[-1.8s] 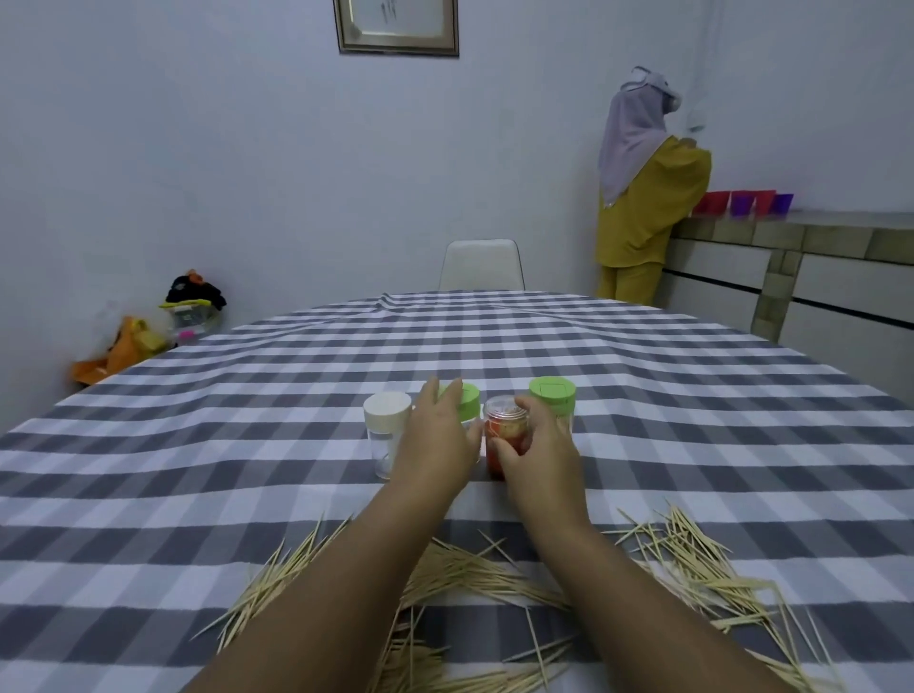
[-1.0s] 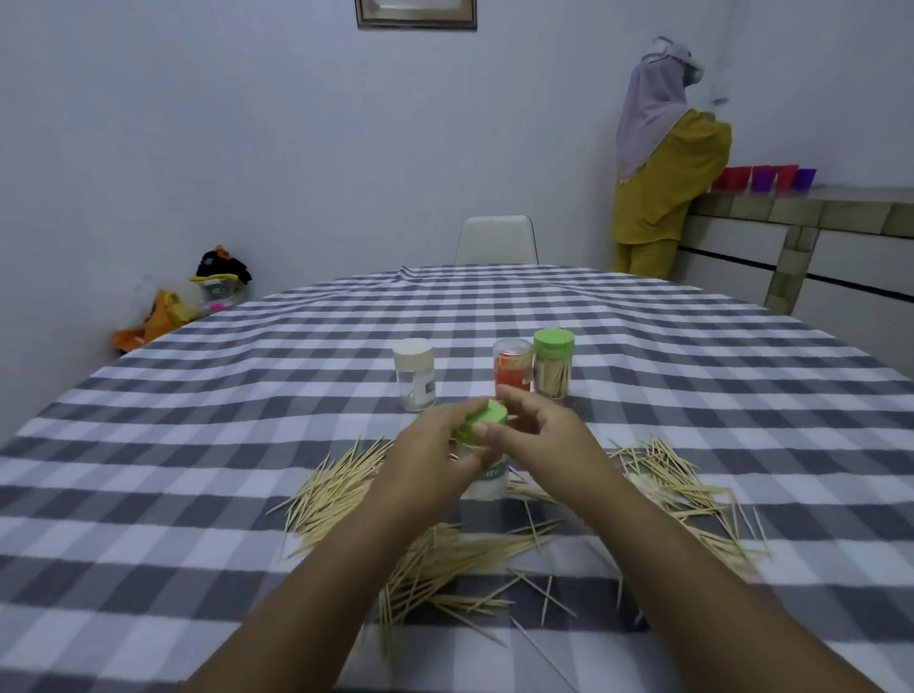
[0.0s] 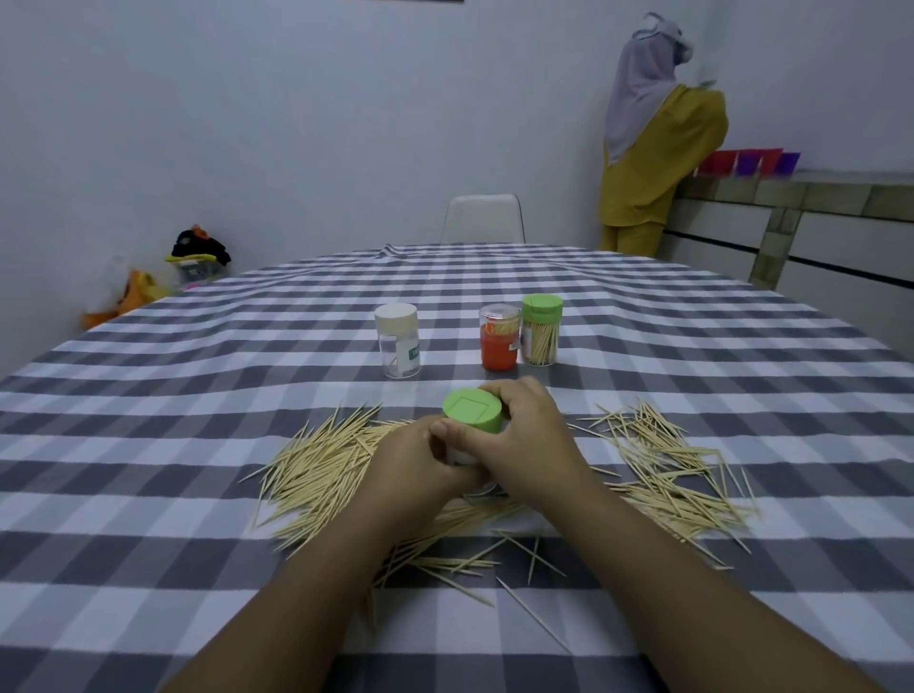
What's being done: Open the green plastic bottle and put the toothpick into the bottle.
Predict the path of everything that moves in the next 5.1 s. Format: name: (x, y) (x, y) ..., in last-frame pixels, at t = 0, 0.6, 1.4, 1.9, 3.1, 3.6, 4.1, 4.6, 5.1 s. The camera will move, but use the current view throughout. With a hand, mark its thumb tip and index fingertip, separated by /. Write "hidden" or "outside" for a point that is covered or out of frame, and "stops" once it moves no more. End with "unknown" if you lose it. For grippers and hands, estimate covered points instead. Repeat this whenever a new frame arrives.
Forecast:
clear plastic toothpick bottle: (471, 457) (472, 449) (483, 452) (504, 447) stops
green plastic lid: (471, 409) (544, 368) (513, 423) stops
bunch of wooden toothpicks: hidden hidden hidden hidden (645, 451) (605, 386) (598, 345) (539, 380) (508, 445)
left hand: (483, 475)/(471, 459) (499, 473)/(476, 394) (508, 480)/(489, 392) (535, 472)/(510, 394) (543, 474)/(518, 394) (541, 473)/(518, 394) (543, 473)/(518, 391) stops
right hand: (433, 417)/(468, 386) (522, 376)/(543, 312) (640, 400)/(631, 408) (666, 419)/(663, 412) (646, 445)/(632, 428) (611, 393)/(603, 410) (596, 331)/(579, 333) (528, 378)/(517, 376) (548, 371)/(533, 363)

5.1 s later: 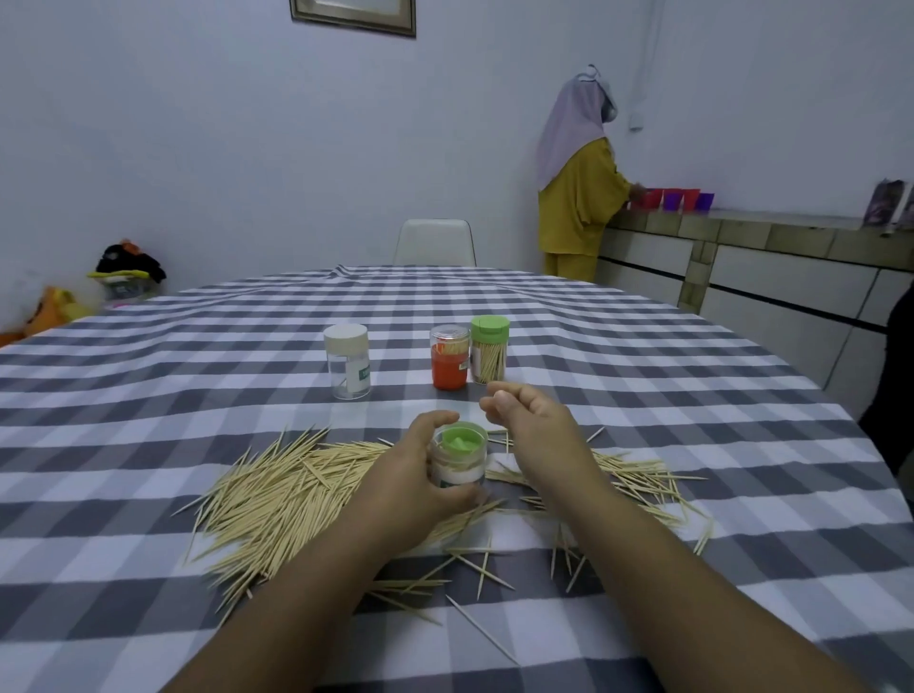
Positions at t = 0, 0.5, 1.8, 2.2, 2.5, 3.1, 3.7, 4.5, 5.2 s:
bunch of wooden toothpicks: hidden (625, 481) (610, 482) (564, 410) (527, 381) (464, 462) hidden hidden hidden
right hand: (496, 391)/(481, 384) (619, 458)/(601, 443) (623, 485)/(620, 486) (560, 411)/(549, 429) (521, 371)/(505, 372) (477, 401)/(470, 392) (598, 443)/(561, 431) (637, 492)/(621, 493) (669, 529)/(649, 522)

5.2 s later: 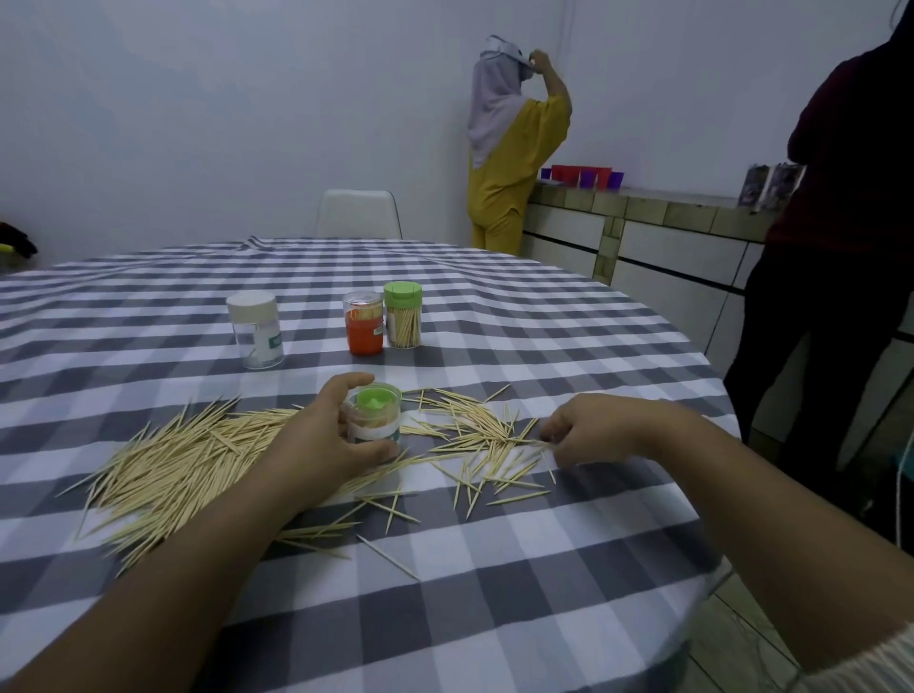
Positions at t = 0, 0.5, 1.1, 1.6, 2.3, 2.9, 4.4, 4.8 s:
bunch of wooden toothpicks: (483, 427) (480, 429) (478, 430) (485, 437) (474, 423) (462, 427) (461, 337) (435, 339)
right hand: (554, 459)/(542, 456) (507, 452)/(484, 447) (548, 458)/(534, 463) (517, 497)/(499, 460) (481, 376)/(467, 384) (454, 441)/(450, 395) (454, 332)/(440, 342) (423, 330)/(401, 339)

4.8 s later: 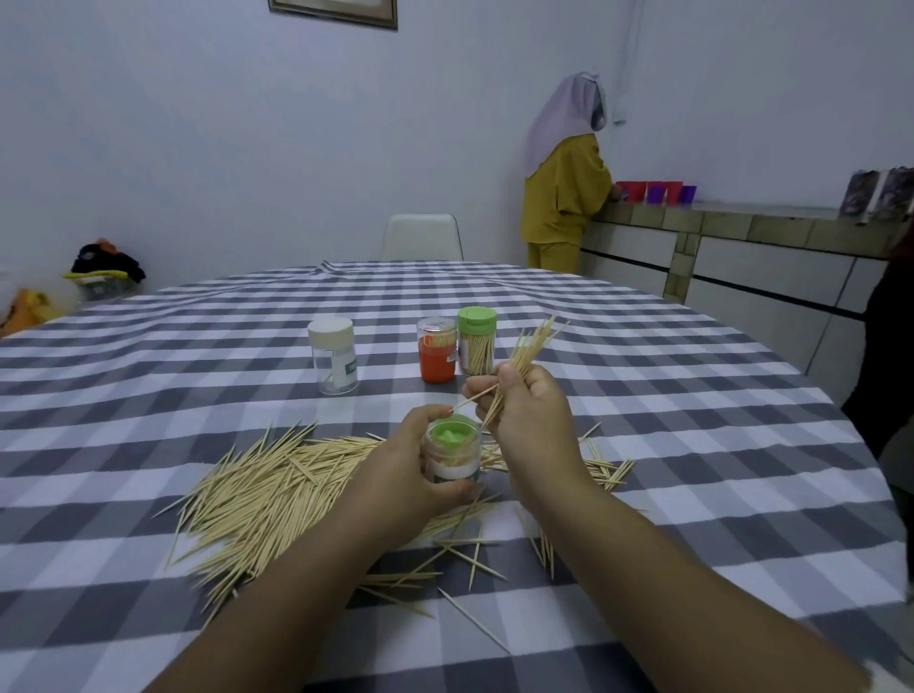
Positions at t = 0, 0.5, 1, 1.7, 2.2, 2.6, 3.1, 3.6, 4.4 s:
bunch of wooden toothpicks: (516, 370) (513, 387) (515, 394) (502, 384) (453, 444) (450, 449) hidden hidden hidden
bunch of wooden toothpicks: (528, 462) (528, 462) (528, 462) (528, 462) (528, 462) (528, 462) (528, 462) (516, 454) (513, 453)
right hand: (504, 361)/(482, 370) (505, 377)/(485, 384) (512, 376)/(491, 397) (490, 371)/(470, 371) (469, 385)/(460, 376) (514, 400)/(496, 398) (538, 430)/(518, 426) (534, 465)/(523, 447) (535, 462)/(525, 443)

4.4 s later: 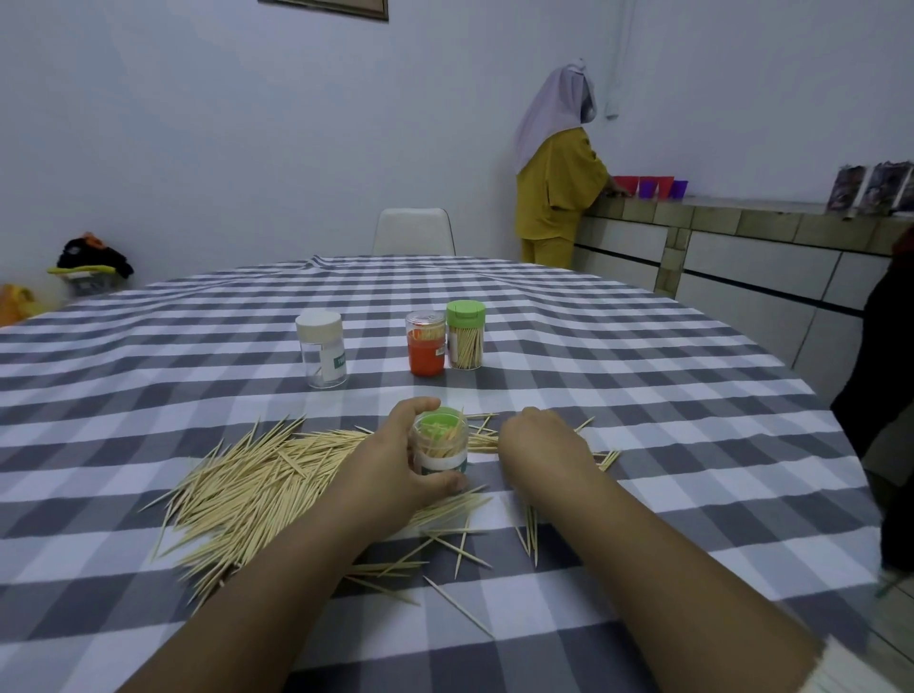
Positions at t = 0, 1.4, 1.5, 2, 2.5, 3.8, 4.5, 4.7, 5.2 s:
bunch of wooden toothpicks: (498, 443) (538, 359) (543, 360) (495, 380) (454, 419) (442, 438) hidden hidden hidden
right hand: (523, 454)/(514, 435) (543, 347)/(526, 344) (545, 348)/(527, 344) (496, 365)/(473, 368) (459, 377)/(454, 374) (594, 445)/(568, 438) (615, 475)/(601, 455) (610, 471)/(588, 481) (552, 457)/(544, 469)

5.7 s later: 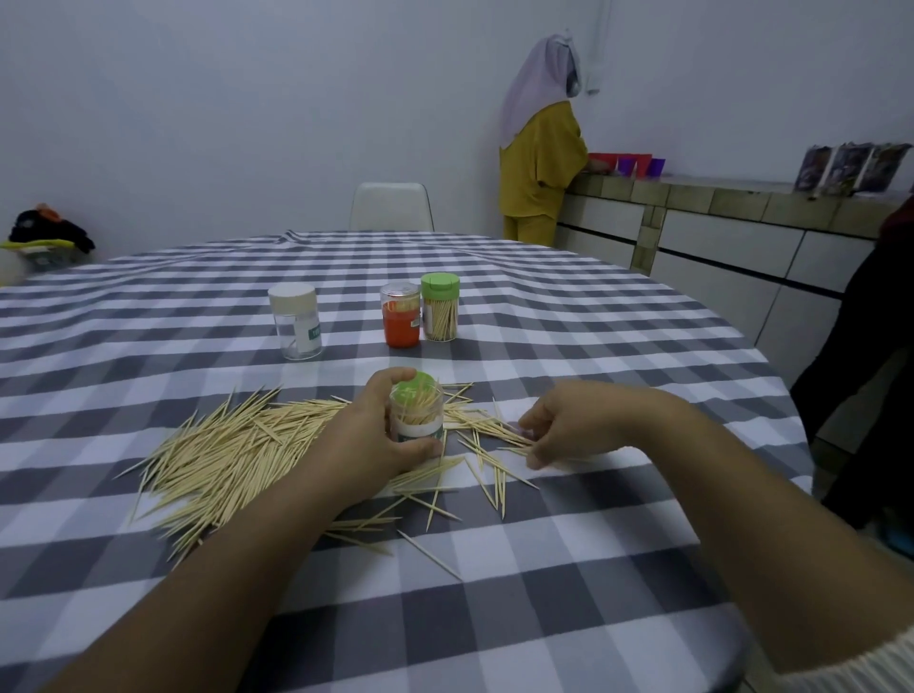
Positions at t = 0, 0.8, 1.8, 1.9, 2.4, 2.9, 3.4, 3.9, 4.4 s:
bunch of wooden toothpicks: (488, 430) (480, 431) (476, 436) (478, 438) (481, 427) (473, 422) (477, 420) (463, 408) (457, 399)
right hand: (521, 456)/(515, 438) (559, 431)/(527, 426) (482, 485)/(488, 466) (497, 469)/(482, 456) (506, 446)/(503, 430) (494, 420)/(488, 421) (510, 408)/(483, 412) (465, 421)/(482, 412) (483, 406)/(474, 398)

